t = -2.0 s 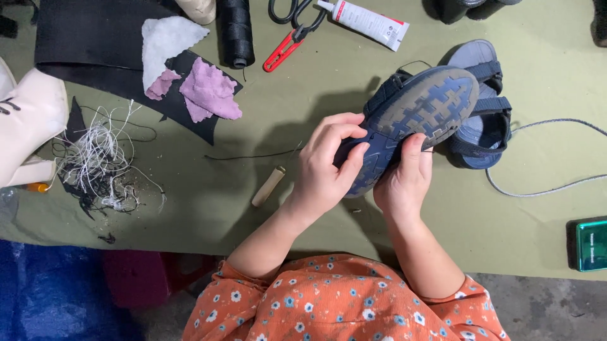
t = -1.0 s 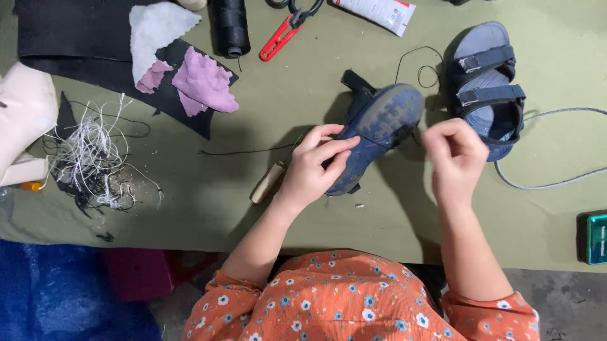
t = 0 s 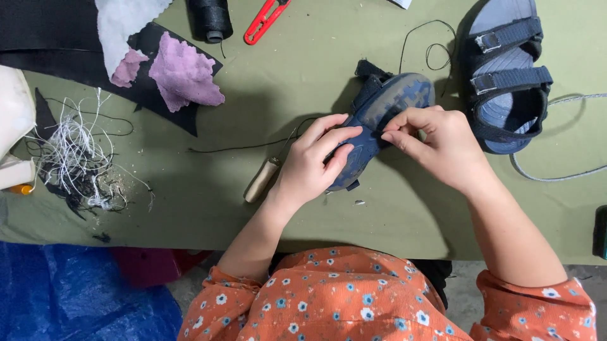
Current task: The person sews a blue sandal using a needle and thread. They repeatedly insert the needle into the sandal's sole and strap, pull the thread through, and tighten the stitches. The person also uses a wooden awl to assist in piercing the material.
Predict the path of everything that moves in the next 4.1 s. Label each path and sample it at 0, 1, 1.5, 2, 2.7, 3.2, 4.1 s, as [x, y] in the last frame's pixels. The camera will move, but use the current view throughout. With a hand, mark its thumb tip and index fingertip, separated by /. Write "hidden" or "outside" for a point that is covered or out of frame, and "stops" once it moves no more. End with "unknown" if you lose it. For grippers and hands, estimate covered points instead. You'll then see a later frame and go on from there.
blue strapped sandal: [376, 125] [379, 127] [380, 125] [375, 131] [373, 148] [379, 137] [379, 128]
black sewing thread: [382, 135] [395, 146] [404, 141] [391, 127] [403, 133] [388, 119] [386, 125]
left hand: [348, 144]/[357, 131] [349, 146]/[365, 137] [351, 153]/[365, 141] [355, 156]/[356, 131] [367, 125]/[381, 124] [362, 159]/[360, 144] [360, 159]/[365, 143]
right hand: [391, 136]/[390, 134] [397, 143]/[392, 147] [407, 137]/[402, 142] [394, 121]/[393, 129] [410, 126]/[406, 132] [393, 111]/[391, 117] [403, 113]/[398, 114]

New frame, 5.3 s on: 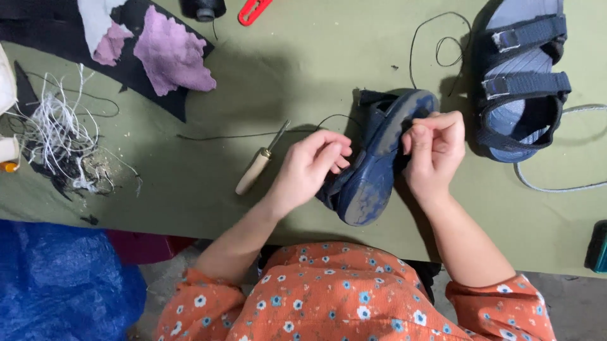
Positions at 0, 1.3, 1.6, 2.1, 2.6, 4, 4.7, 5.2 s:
blue strapped sandal: [377, 157] [403, 167] [405, 169] [411, 172] [411, 169] [375, 146] [369, 129] [369, 126]
black sewing thread: [410, 125] [452, 118] [457, 119] [350, 137] [339, 139] [350, 107] [360, 67] [362, 63]
left hand: [341, 148]/[352, 145] [381, 140]/[389, 140] [388, 163]/[400, 125] [379, 158]/[397, 153] [398, 158]/[404, 158] [349, 105]/[351, 120] [364, 70]/[360, 78] [376, 61]/[383, 65]
right hand: [420, 122]/[417, 123] [467, 118]/[462, 120] [473, 115]/[467, 117] [481, 112]/[475, 114] [480, 113]/[472, 114] [461, 86]/[456, 89] [421, 95]/[409, 68] [399, 105]/[398, 86]

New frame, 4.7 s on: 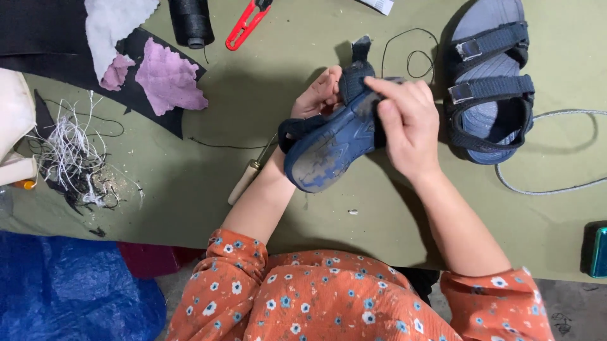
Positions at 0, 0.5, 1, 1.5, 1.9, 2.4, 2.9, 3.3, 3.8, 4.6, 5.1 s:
blue strapped sandal: [343, 134] [344, 132] [345, 132] [346, 131] [345, 133] [351, 127] [351, 122] [349, 126] [341, 118] [337, 119] [342, 117]
wooden-handled awl: [245, 180] [245, 180] [245, 180] [245, 180] [245, 180] [245, 180] [245, 180] [245, 180] [249, 172] [258, 155] [295, 129]
black sewing thread: [334, 78] [333, 74] [339, 71] [376, 61] [374, 129] [391, 115] [394, 115] [397, 129] [236, 90] stops
left hand: [337, 81]/[334, 88] [347, 72]/[355, 75] [348, 69]/[351, 79] [338, 62]/[334, 77] [340, 62]/[336, 79] [342, 55]/[350, 52] [339, 51]/[338, 70] [353, 59]/[345, 80] [248, 149]/[233, 124] [278, 149]/[291, 130] [295, 127]/[314, 117]
right hand: [386, 100]/[374, 76] [369, 111]/[367, 93] [374, 116]/[368, 98] [368, 146]/[387, 147] [389, 137]/[399, 148] [404, 121]/[408, 132] [403, 120]/[406, 133] [403, 128]/[411, 127] [359, 113]/[371, 70] [347, 116]/[360, 78] [352, 110]/[362, 79]

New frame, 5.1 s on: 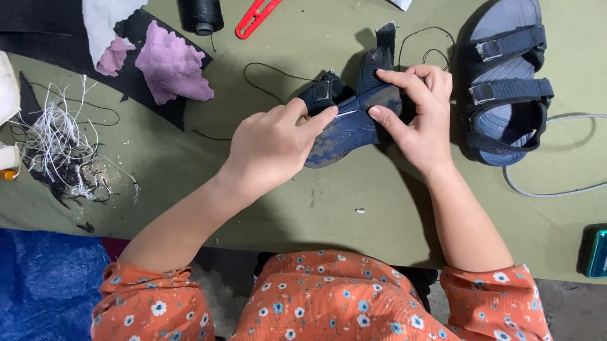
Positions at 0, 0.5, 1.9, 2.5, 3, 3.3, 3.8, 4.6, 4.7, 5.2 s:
blue strapped sandal: [358, 114] [356, 117] [358, 105] [361, 114] [353, 115] [354, 123] [360, 131] [377, 120] [378, 120] [381, 128]
wooden-handled awl: [308, 124] [307, 123] [336, 133] [313, 124] [243, 98] [222, 126] stops
black sewing thread: [258, 72] [258, 72] [258, 72] [258, 72] [258, 72] [258, 72] [307, 70] [378, 29] [381, 31] [364, 38]
left hand: [309, 122]/[330, 112] [311, 124]/[332, 112] [330, 143]/[346, 112] [318, 129]/[341, 114] [252, 107]/[263, 80] [299, 79]/[313, 67] [357, 97]/[348, 102] [388, 35]/[399, 36] [387, 41]/[402, 38] [382, 49]/[391, 50]
right hand: [370, 107]/[382, 75] [369, 108]/[380, 77] [377, 101]/[395, 77] [374, 109]/[388, 81] [384, 108]/[388, 80] [364, 126]/[386, 85] [378, 133]/[396, 99] [394, 129]/[431, 99] [396, 128]/[434, 100] [399, 130]/[440, 105]

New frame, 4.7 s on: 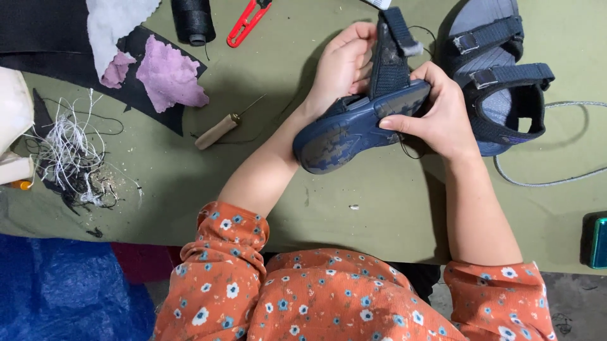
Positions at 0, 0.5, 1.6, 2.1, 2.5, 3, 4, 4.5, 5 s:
blue strapped sandal: [363, 117] [366, 124] [328, 113] [296, 179] [297, 205] [301, 209] [312, 202] [301, 229] [312, 210]
black sewing thread: [358, 30] [341, 38] [348, 129] [348, 129] [348, 129] [346, 189] [355, 191] [356, 205] [363, 201]
left hand: [368, 41]/[382, 37] [363, 48]/[370, 49] [263, 94]/[280, 73] [242, 144]/[256, 142] [246, 176]/[255, 182] [243, 189]/[250, 195] [291, 202]/[270, 196] [272, 183]/[267, 190] [272, 159]/[279, 167]
right hand: [379, 123]/[414, 94] [383, 124]/[421, 99] [361, 137]/[390, 133] [343, 171]/[339, 172] [330, 208]/[329, 197] [355, 206]/[326, 193] [355, 202]/[344, 196] [356, 214]/[349, 211] [372, 209]/[357, 199]

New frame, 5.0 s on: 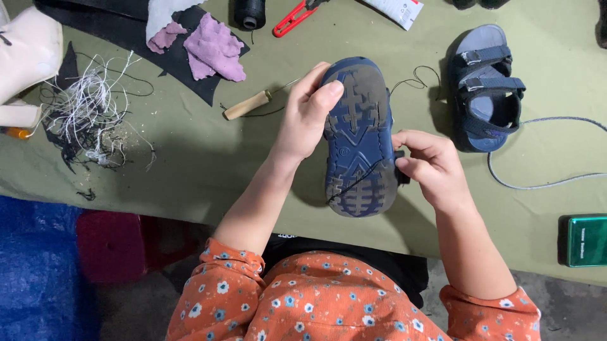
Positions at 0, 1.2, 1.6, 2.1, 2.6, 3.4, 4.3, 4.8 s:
blue strapped sandal: [360, 137] [349, 105] [358, 85] [357, 89] [340, 87] [323, 90] stops
black sewing thread: [389, 159] [363, 152] [363, 152] [363, 152] [363, 152] [402, 114] [406, 110] [403, 109]
left hand: [338, 82]/[338, 96] [313, 84]/[314, 69] [295, 93]/[294, 75] [295, 91]/[295, 71] [280, 85]/[281, 62] [259, 94]/[259, 70] [266, 92]/[266, 68] [265, 92]/[265, 69]
right hand: [399, 162]/[385, 156] [399, 124]/[403, 85] [382, 120]/[435, 85] [391, 108]/[420, 85] [402, 114]/[423, 96] [420, 121]/[414, 145] [422, 114]/[428, 137] [419, 114]/[424, 135]

